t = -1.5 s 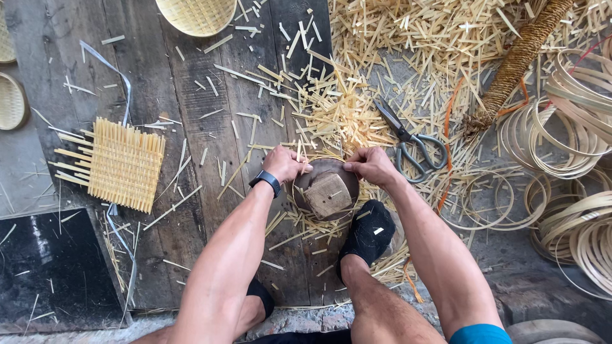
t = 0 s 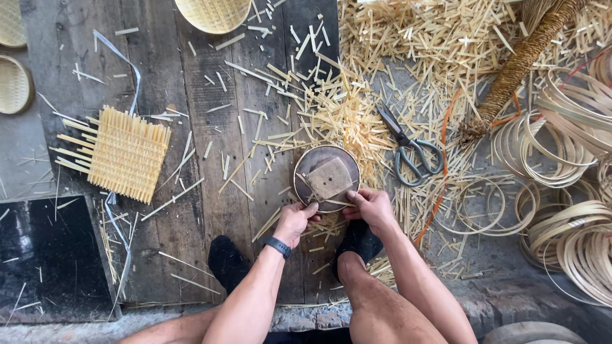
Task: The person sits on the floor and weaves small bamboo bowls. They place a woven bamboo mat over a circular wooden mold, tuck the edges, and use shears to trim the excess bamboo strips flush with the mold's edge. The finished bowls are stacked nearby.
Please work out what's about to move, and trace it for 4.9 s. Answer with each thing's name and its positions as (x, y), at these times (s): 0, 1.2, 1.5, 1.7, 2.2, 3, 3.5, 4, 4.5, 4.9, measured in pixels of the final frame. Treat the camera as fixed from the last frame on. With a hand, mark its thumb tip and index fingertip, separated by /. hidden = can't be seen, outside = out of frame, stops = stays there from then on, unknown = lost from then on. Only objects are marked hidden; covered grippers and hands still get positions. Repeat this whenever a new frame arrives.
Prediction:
round dark wooden mold with handle: (326, 178) (341, 182) (359, 181) (356, 191) (334, 209) (296, 212) (270, 213) (270, 213) (270, 213) hidden
small woven bamboo bowl: (326, 177) (330, 171) (294, 170) (274, 162) (272, 154) outside stops
square woven bamboo mat: (128, 155) (128, 155) (128, 155) (128, 155) (128, 155) (128, 155) (128, 155) (122, 160) (167, 137) (297, 181)
left hand: (316, 205)/(319, 207) (323, 182)/(319, 169) (261, 149)/(270, 177) (240, 145)/(256, 170) (246, 122)/(250, 141) (288, 181)/(301, 183) (174, 171)/(151, 166) (128, 186)/(120, 180) (161, 191)/(168, 216) (285, 212)/(270, 193)
right hand: (349, 193)/(346, 196) (332, 190)/(349, 174) (384, 180)/(370, 172) (381, 189)/(368, 184) (362, 205)/(351, 198) (346, 192)/(329, 179) (345, 205)/(342, 199) (362, 201)/(356, 199) (358, 186)/(347, 184) (322, 184)/(329, 174)

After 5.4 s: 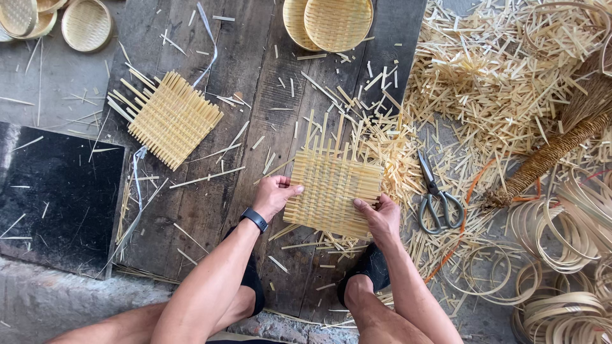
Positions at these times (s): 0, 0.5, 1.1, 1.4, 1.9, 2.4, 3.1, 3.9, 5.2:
thin bamboo strip hoop: hidden hidden (563, 269) (553, 270) (385, 243) (349, 331) (341, 244) (336, 232) (336, 187)
left hand: (301, 189)/(296, 183) (359, 285)/(374, 278) (349, 317)/(372, 318) (353, 279)/(373, 276) (348, 222)/(362, 233) (342, 216)/(345, 273) (297, 186)/(306, 207) (298, 174)/(293, 196) (306, 178)/(303, 178)
right hand: (356, 201)/(360, 195) (441, 272)/(465, 272) (538, 289)/(544, 287) (575, 304)/(569, 300) (449, 286)/(485, 251) (336, 277)/(339, 271) (404, 220)/(391, 217) (408, 201)/(396, 227) (371, 189)/(376, 185)

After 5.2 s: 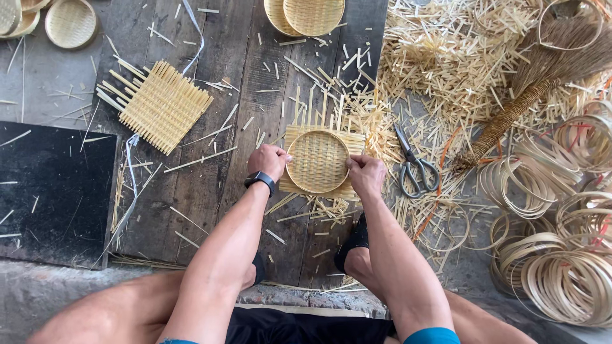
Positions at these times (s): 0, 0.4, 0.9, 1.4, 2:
left hand: (289, 156)/(285, 157) (290, 158)/(286, 154) (289, 160)/(284, 157) (291, 165)/(286, 160) (302, 138)/(298, 130)
right hand: (349, 160)/(352, 156) (349, 158)/(353, 156) (346, 157)/(350, 158) (348, 161)/(351, 160) (323, 177)/(321, 196)

